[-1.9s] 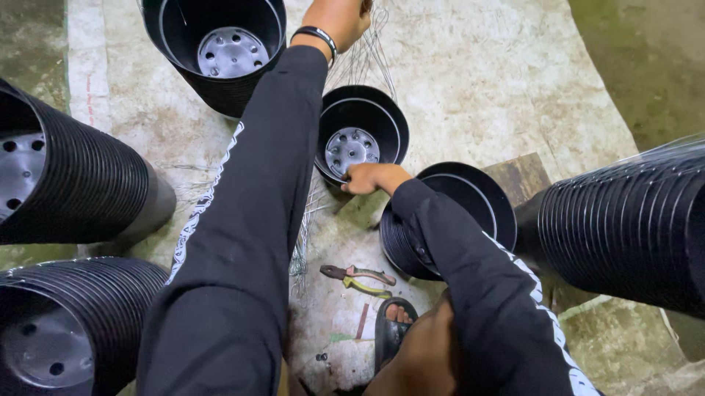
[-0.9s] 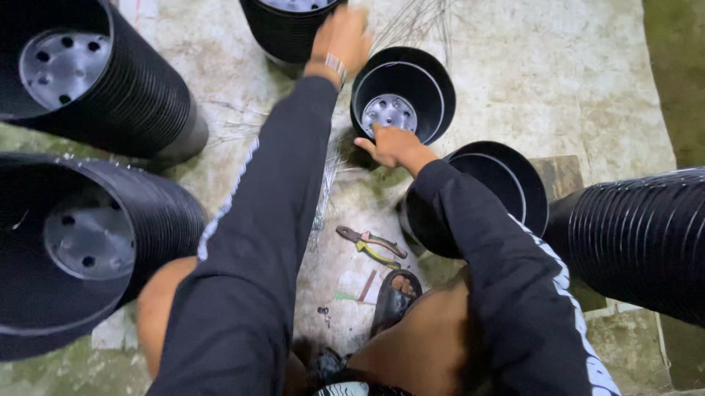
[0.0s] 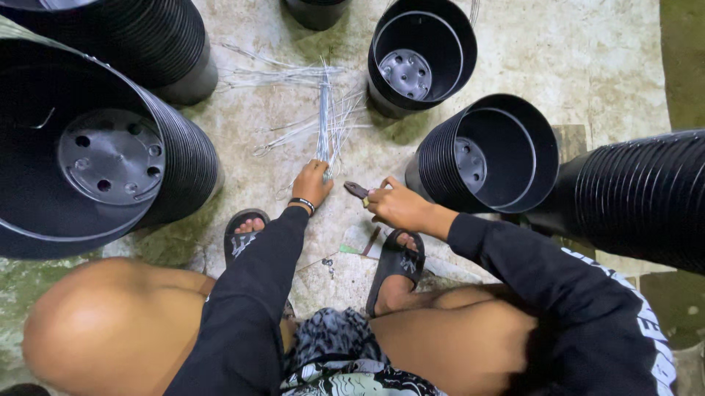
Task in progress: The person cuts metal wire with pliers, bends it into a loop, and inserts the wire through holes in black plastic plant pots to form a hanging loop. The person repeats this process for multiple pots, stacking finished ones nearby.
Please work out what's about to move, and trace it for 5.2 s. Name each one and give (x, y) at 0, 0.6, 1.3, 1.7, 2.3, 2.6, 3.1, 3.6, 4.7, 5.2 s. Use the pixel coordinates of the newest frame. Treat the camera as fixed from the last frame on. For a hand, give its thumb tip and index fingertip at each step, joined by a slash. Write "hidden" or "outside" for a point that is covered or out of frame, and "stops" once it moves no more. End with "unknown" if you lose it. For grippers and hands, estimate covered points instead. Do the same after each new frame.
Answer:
thin metal wire hanger strands: hidden (326, 154) (325, 169) (328, 189) (345, 210) (351, 168) (348, 164) (331, 165) (297, 142) (327, 141)
left hand: (335, 175)/(332, 159) (334, 176)/(331, 157) (324, 168)/(331, 181) (324, 166)/(335, 183) (336, 172)/(343, 178) (350, 140)/(356, 145) (358, 144)/(356, 146) (324, 129)/(325, 131) (277, 107)/(275, 110) (333, 125)/(331, 126)
right hand: (376, 220)/(375, 211) (322, 168)/(322, 167) (320, 180)/(326, 163) (318, 218)/(321, 206) (358, 238)/(358, 240) (367, 182)/(365, 182) (359, 179)/(357, 173) (359, 200)/(353, 186) (381, 231)/(372, 213) (371, 195)/(369, 185)

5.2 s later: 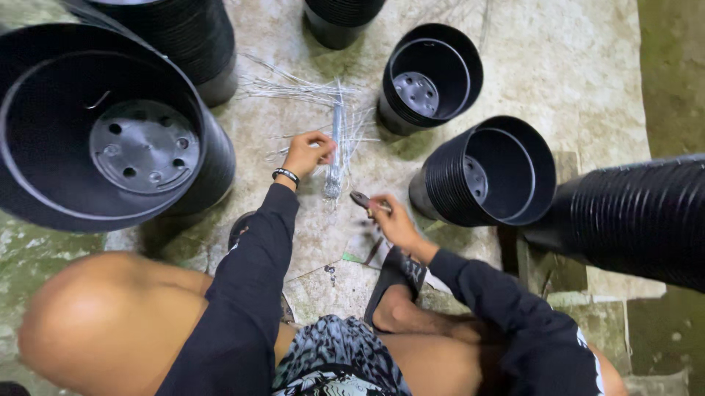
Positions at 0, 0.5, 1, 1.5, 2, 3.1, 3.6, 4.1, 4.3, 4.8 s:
pliers with yellow-green and pink handles: (368, 206) (368, 206) (368, 206) (368, 206) (385, 206) stops
thin metal wire hanger strands: (334, 154) (369, 195) (378, 195) (372, 200) (347, 200) (349, 202) stops
left hand: (341, 139)/(339, 140) (371, 192)/(371, 192) (380, 195)/(376, 195) (376, 197)/(375, 199) (356, 200)/(354, 201) (352, 197)/(355, 198) (354, 195)/(356, 195) stops
right hand: (372, 208)/(370, 199) (373, 186)/(373, 183) (378, 184)/(381, 188) (372, 193)/(375, 197) (370, 230)/(380, 203) (355, 221)/(349, 217) (352, 219)/(347, 216) (348, 223)/(355, 223) (342, 226)/(355, 228) (356, 218)/(363, 218)

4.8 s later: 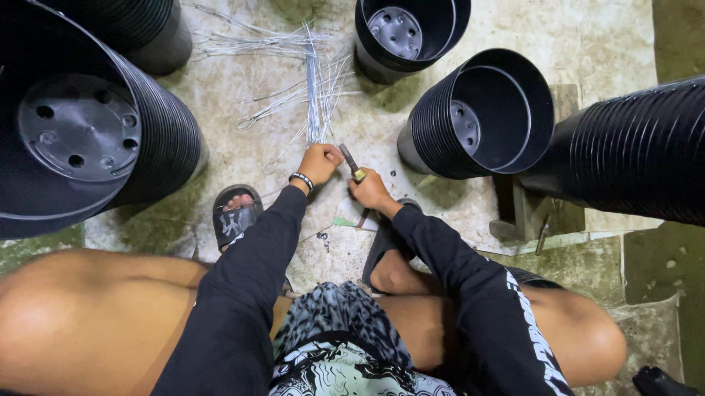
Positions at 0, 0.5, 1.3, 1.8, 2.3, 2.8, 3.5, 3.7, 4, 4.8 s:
pliers with yellow-green and pink handles: (357, 173) (352, 173) (353, 176) (353, 177) (351, 179) (352, 176) (354, 172) (354, 174) (370, 188) (370, 188)
right hand: (343, 177)/(351, 177) (349, 176)/(355, 169) (341, 178)/(349, 176) (333, 181)/(336, 184) (337, 184)/(330, 183) (332, 183)/(343, 185) (350, 180)/(364, 159) (348, 167)/(356, 152) (339, 141)/(341, 148) (347, 142)/(350, 142)

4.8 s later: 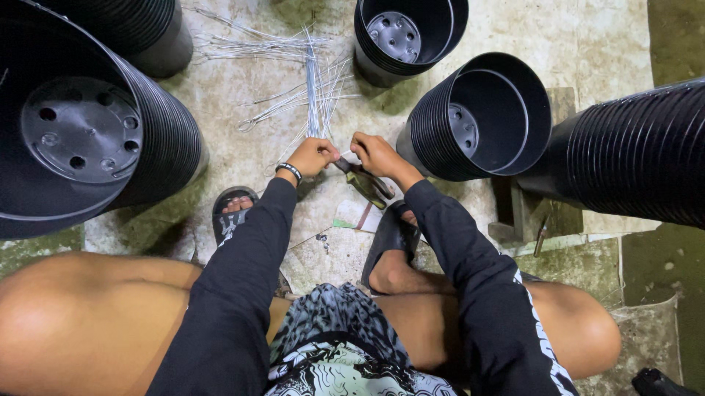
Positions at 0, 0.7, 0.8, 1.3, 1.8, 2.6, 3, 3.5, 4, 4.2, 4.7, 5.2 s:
thin metal wire hanger strands: (345, 153) (355, 170) (353, 174) (351, 175) (348, 171) (344, 162) (354, 162) (338, 134) (306, 93) (307, 92) (307, 53) (310, 80)
left hand: (344, 153)/(343, 156) (349, 167)/(356, 170) (348, 170)/(355, 173) (351, 175)/(353, 176) (344, 170)/(350, 174) (345, 164)/(343, 163) (349, 163)/(348, 164) (305, 106)/(306, 106) (283, 54)/(280, 41) (290, 57)/(285, 45) (293, 58)/(285, 47) (306, 70)/(311, 75)
right hand: (346, 144)/(349, 144) (344, 155)/(345, 171) (345, 162)/(347, 178) (342, 181)/(347, 192) (342, 177)/(348, 183) (341, 163)/(350, 160) (358, 153)/(362, 149) (355, 137)/(368, 134) (321, 147)/(331, 162) (315, 144)/(329, 158) (303, 161)/(311, 166) (309, 137)/(311, 120)

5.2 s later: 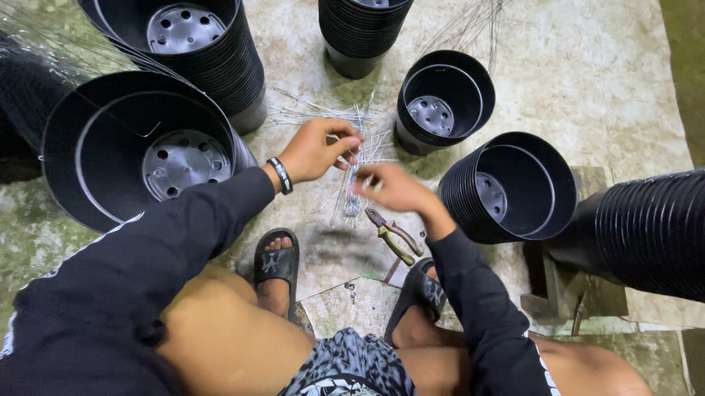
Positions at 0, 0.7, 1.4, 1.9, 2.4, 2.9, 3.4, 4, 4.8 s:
thin metal wire hanger strands: (359, 148) (374, 158) (372, 167) (367, 167) (370, 166) (372, 164) (374, 166) stops
left hand: (357, 141)/(360, 145) (370, 163)/(370, 158) (367, 172)/(365, 169) (364, 170)/(360, 171) (363, 173)/(358, 171) (365, 164)/(363, 165) (366, 171)/(370, 172) (371, 171)/(368, 164) (372, 172)/(371, 155)
right hand: (353, 194)/(355, 181) (378, 153)/(375, 155) (374, 165)/(378, 167) (369, 168)/(373, 169) (370, 169)/(378, 172) (378, 160)/(376, 163) (375, 167)/(368, 157) (377, 160)/(376, 160) (380, 157)/(380, 159)

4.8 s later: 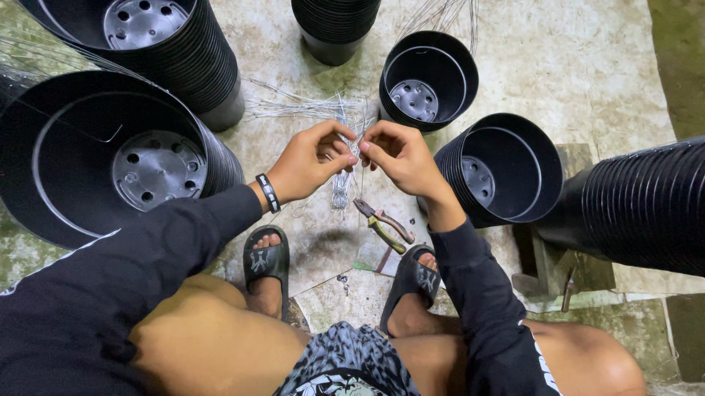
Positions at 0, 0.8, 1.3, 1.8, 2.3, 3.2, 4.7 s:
left hand: (355, 162)/(353, 144) (358, 161)/(349, 148) (359, 168)/(350, 158) (356, 169)/(351, 164) (355, 171)/(347, 165) (355, 160)/(355, 158) (349, 141)/(345, 135)
right hand: (362, 146)/(362, 149) (354, 147)/(354, 147) (362, 144)/(354, 140) (360, 144)/(354, 142) (360, 147)/(352, 145) (364, 132)/(358, 138) (349, 149)/(343, 147)

